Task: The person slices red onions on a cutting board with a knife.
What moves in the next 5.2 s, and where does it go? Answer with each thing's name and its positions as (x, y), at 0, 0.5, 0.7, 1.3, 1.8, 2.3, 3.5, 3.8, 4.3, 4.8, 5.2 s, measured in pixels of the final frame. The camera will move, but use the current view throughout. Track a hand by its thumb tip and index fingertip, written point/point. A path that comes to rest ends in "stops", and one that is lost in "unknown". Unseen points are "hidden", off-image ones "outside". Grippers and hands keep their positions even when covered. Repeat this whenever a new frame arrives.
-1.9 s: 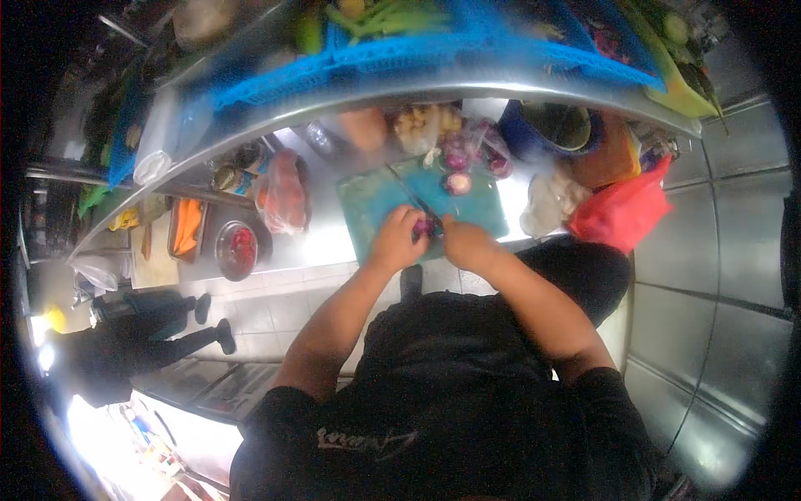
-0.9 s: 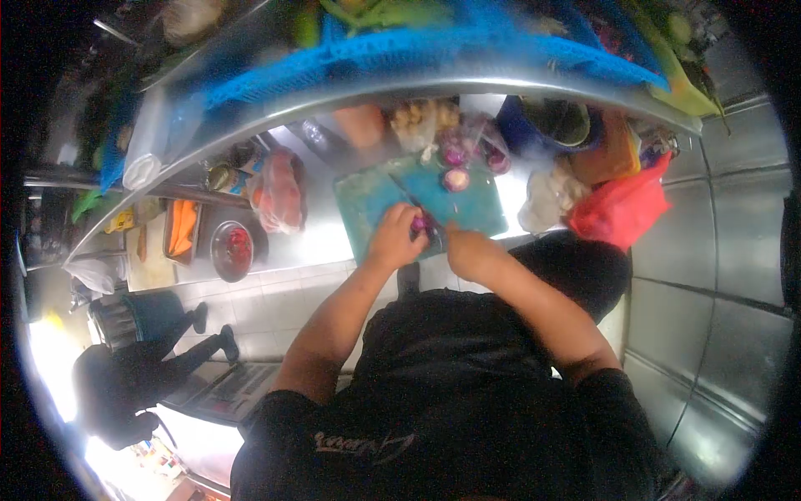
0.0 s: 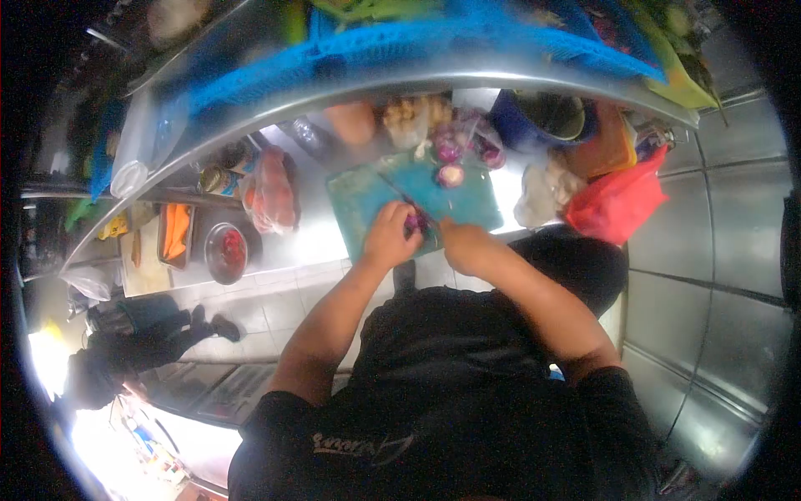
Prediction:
left hand: (416, 230)/(412, 213) (415, 232)/(410, 215) (415, 231)/(409, 213) (414, 231)/(410, 215) (414, 232)/(408, 217) (402, 221)/(396, 210) (410, 222)/(406, 212) stops

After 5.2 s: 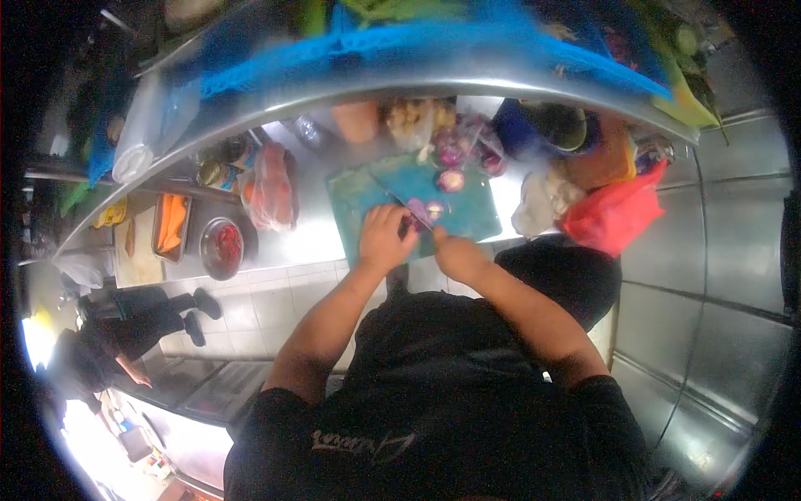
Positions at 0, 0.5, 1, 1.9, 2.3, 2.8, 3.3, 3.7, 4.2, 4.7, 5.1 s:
large kitchen knife: (409, 210) (410, 212) (410, 205) (402, 204) (401, 209) (395, 207) (389, 205) (409, 212) (402, 216) (426, 215) (530, 280)
red onion half: (409, 220) (411, 222) (417, 223) (393, 221) (396, 224) (399, 222) (416, 213) (416, 212) (421, 209) (435, 212) (423, 210)
left hand: (410, 226)/(406, 216) (413, 232)/(410, 219) (405, 232)/(402, 225) (397, 230)/(395, 219) (398, 226)/(398, 219) (398, 222)/(395, 214) (400, 228)/(400, 220) (401, 229)/(396, 216) (398, 227)/(399, 220) (435, 209)/(429, 187) (421, 214)/(409, 191)
right hand: (438, 248)/(440, 238) (440, 247)/(437, 234) (440, 245)/(443, 230) (439, 245)/(437, 228) (444, 245)/(439, 228) (429, 241)/(426, 224) (424, 240)/(416, 212) (453, 249)/(449, 229) (431, 253)/(427, 226) (463, 250)/(457, 223) (545, 317)/(545, 295)

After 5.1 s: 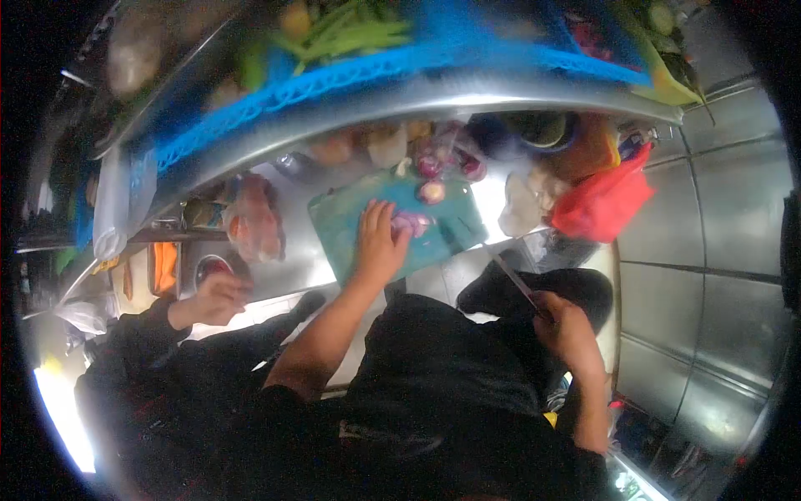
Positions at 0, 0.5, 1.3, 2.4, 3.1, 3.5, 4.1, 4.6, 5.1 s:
large kitchen knife: (521, 286) (548, 271) (576, 291) (510, 249) (424, 288) (405, 279) (642, 114) (591, 211) (552, 212)
red onion half: (408, 224) (410, 228) (410, 233) (410, 233) (372, 237) (356, 256) hidden hidden hidden
left hand: (405, 230)/(391, 208) (409, 250)/(394, 239) (501, 327)/(492, 322) (437, 268)/(416, 261) (387, 233)/(366, 222) (354, 252)/(337, 243) outside (644, 33)/outside (443, 206)/(436, 189)
right hand: (540, 321)/(537, 299) (573, 286)/(566, 271) (609, 292)/(598, 283) (536, 262)/(525, 253) (440, 282)/(436, 284) (424, 296)/(418, 295) (666, 176)/(626, 149) (639, 254)/(630, 251) (588, 239)/(584, 225)

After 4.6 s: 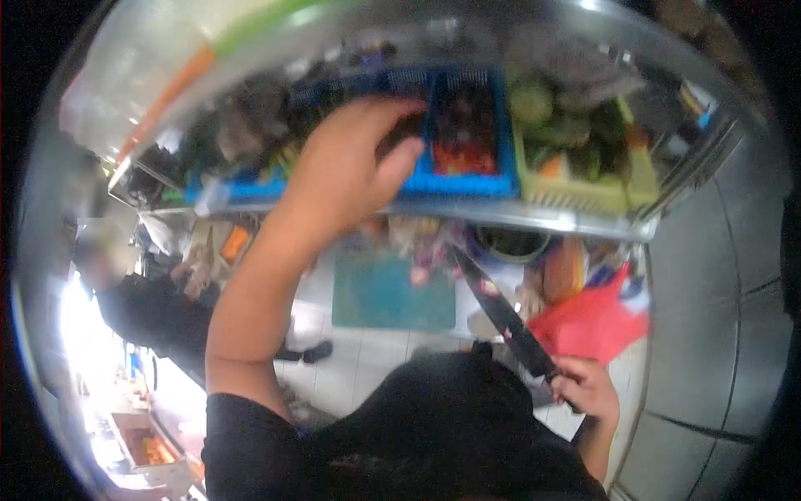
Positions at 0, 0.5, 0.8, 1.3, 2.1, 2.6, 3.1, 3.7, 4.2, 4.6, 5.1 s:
large kitchen knife: (511, 323) (491, 318) (443, 309) (427, 303) (419, 289) (405, 294) (402, 294) stops
peeled red onion: (419, 276) (420, 281) (414, 298) (407, 298) (408, 294) (403, 306) stops
left hand: (412, 145)/(413, 108) (424, 288)/(421, 274) (419, 305)/(413, 289) (416, 304)/(408, 292) (413, 300)/(407, 286) (406, 311)/(401, 299) stops
right hand: (556, 383)/(547, 376) (516, 353)/(523, 341) (472, 340)/(477, 326) (456, 326)/(458, 317) (444, 321)/(444, 308) (430, 315)/(431, 302) (422, 316)/(428, 309) (419, 307)/(418, 299) (418, 312)/(416, 303) (420, 315)/(422, 309) (423, 319)/(424, 312)

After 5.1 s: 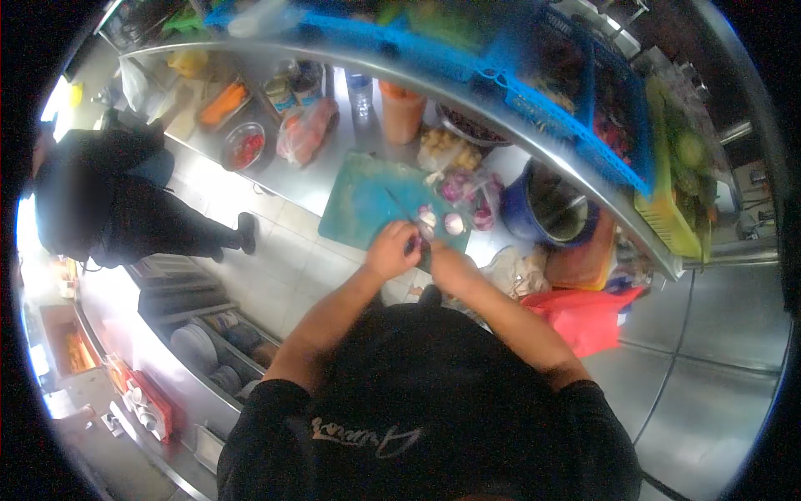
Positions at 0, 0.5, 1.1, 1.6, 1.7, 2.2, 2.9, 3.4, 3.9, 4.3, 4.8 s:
left hand: (416, 247)/(415, 232) (417, 249)/(415, 232) (407, 243)/(404, 230) (403, 243)/(407, 231) (405, 244)/(408, 232) (406, 243)/(407, 232) (406, 245)/(405, 233) (406, 243)/(405, 231) (407, 243)/(404, 233) (404, 241)/(402, 233) (401, 236)/(400, 230)

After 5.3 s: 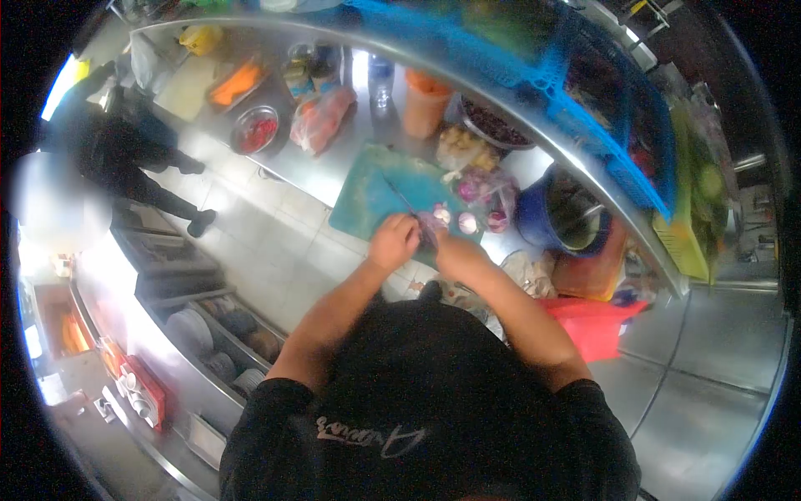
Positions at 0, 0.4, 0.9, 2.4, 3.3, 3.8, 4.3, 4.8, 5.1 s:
large kitchen knife: (417, 218) (416, 219) (425, 218) (461, 249) (558, 315) (516, 282) (475, 238) (445, 225) (447, 226)
peeled red onion: (421, 228) (427, 225) (436, 223) (472, 148) hidden hidden hidden hidden hidden
red onion half: (467, 222) (467, 222) (467, 222) (467, 222) (449, 219) (440, 218) (432, 235) stops
left hand: (414, 231)/(414, 225) (414, 232)/(413, 228) (426, 223)/(423, 214) (487, 149)/(474, 108) (553, 248)/(562, 232) (435, 218)/(439, 206) (432, 242)/(432, 235) (431, 242)/(434, 235) (427, 241)/(429, 230)
right hand: (444, 252)/(443, 238) (445, 254)/(444, 241) (451, 258)/(451, 242) (462, 303)/(464, 247) (557, 372)/(560, 349) (528, 327)/(529, 307) (483, 265)/(484, 251) (462, 255)/(464, 249) (463, 258)/(467, 248)

